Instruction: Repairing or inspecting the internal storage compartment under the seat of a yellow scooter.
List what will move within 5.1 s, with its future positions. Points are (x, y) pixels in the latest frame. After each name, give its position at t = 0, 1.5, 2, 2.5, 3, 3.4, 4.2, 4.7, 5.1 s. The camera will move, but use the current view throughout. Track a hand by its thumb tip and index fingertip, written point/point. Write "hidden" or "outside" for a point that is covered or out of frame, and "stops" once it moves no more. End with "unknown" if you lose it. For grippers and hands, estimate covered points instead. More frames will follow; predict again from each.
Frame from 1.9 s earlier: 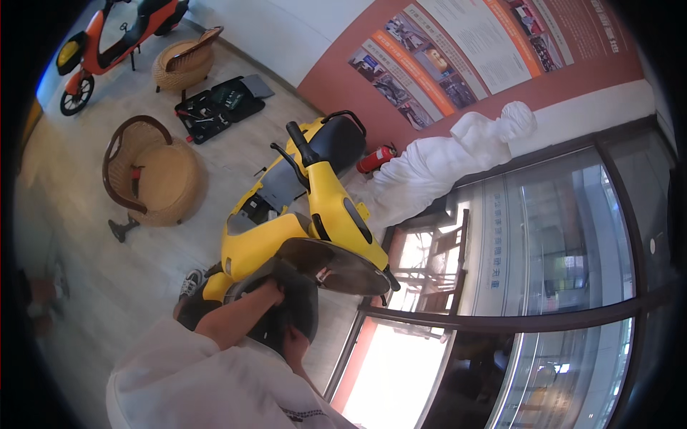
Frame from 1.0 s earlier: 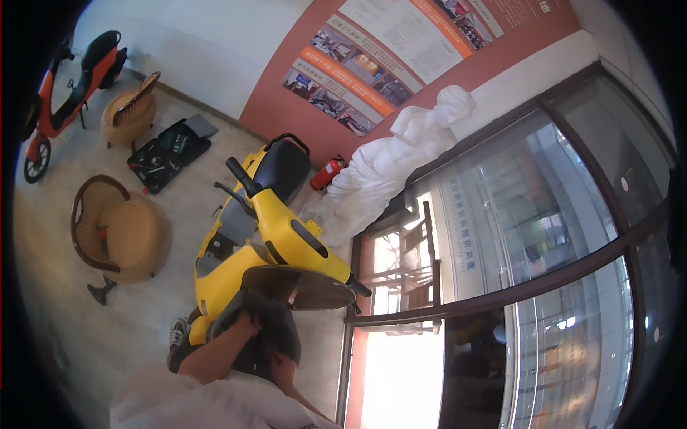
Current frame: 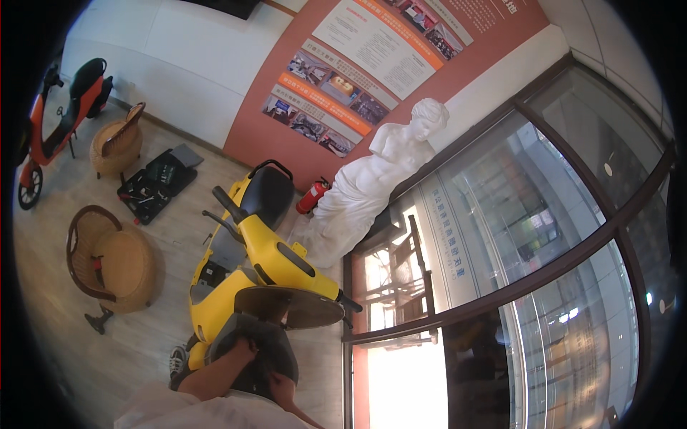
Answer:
left hand: (244, 337)/(248, 338) (247, 342)/(248, 340) (239, 344)/(231, 342) (257, 347)/(259, 351) (252, 348)/(254, 354) (249, 347)/(251, 353) stops
right hand: (269, 376)/(272, 373) (270, 383)/(272, 380) (272, 369)/(272, 367) (256, 358)/(258, 356) stops

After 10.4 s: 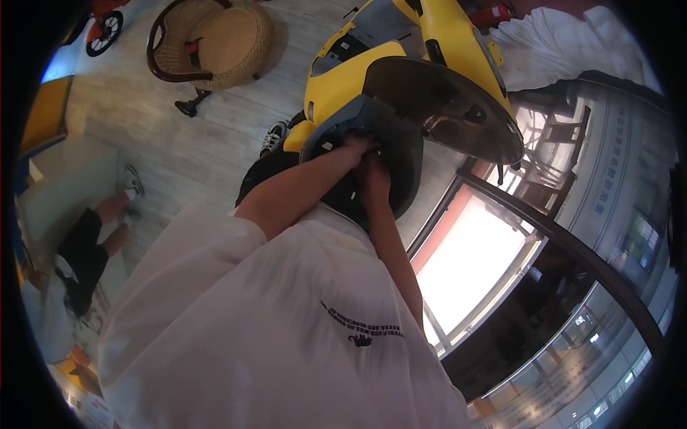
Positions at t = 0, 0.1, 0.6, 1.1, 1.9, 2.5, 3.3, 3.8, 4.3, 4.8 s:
left hand: (369, 136)/(370, 134) (379, 136)/(380, 135) (381, 137)/(378, 139) (382, 136)/(382, 139) (378, 135)/(378, 135) (378, 137)/(379, 138) stops
right hand: (365, 162)/(370, 156) (381, 163)/(379, 157) (373, 158)/(379, 151) (375, 164)/(376, 162) (370, 160)/(376, 147) (366, 165)/(369, 160) (373, 161)/(376, 160) (374, 160)/(377, 162) (385, 163)/(379, 156) (378, 162)/(374, 156)

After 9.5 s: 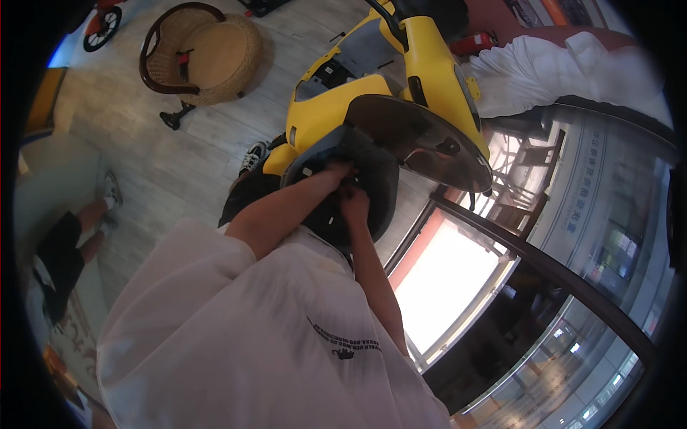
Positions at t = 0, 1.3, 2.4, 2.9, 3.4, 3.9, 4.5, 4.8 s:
small black hex key: (349, 186) (348, 177) hidden (392, 233) (395, 249) (375, 245) hidden hidden
left hand: (353, 161)/(355, 165) (352, 163)/(356, 165) (357, 166)/(360, 170) (356, 177)/(352, 176) (355, 177)/(355, 173) (360, 174)/(359, 170) (346, 152)/(353, 155) (351, 151)/(356, 156)
right hand: (342, 189)/(343, 188) (346, 187)/(345, 190) (362, 215)/(367, 221) (381, 240)/(381, 249) (388, 251)/(386, 258) (379, 247)/(377, 249) (373, 246)/(372, 246) (372, 246)/(371, 247)

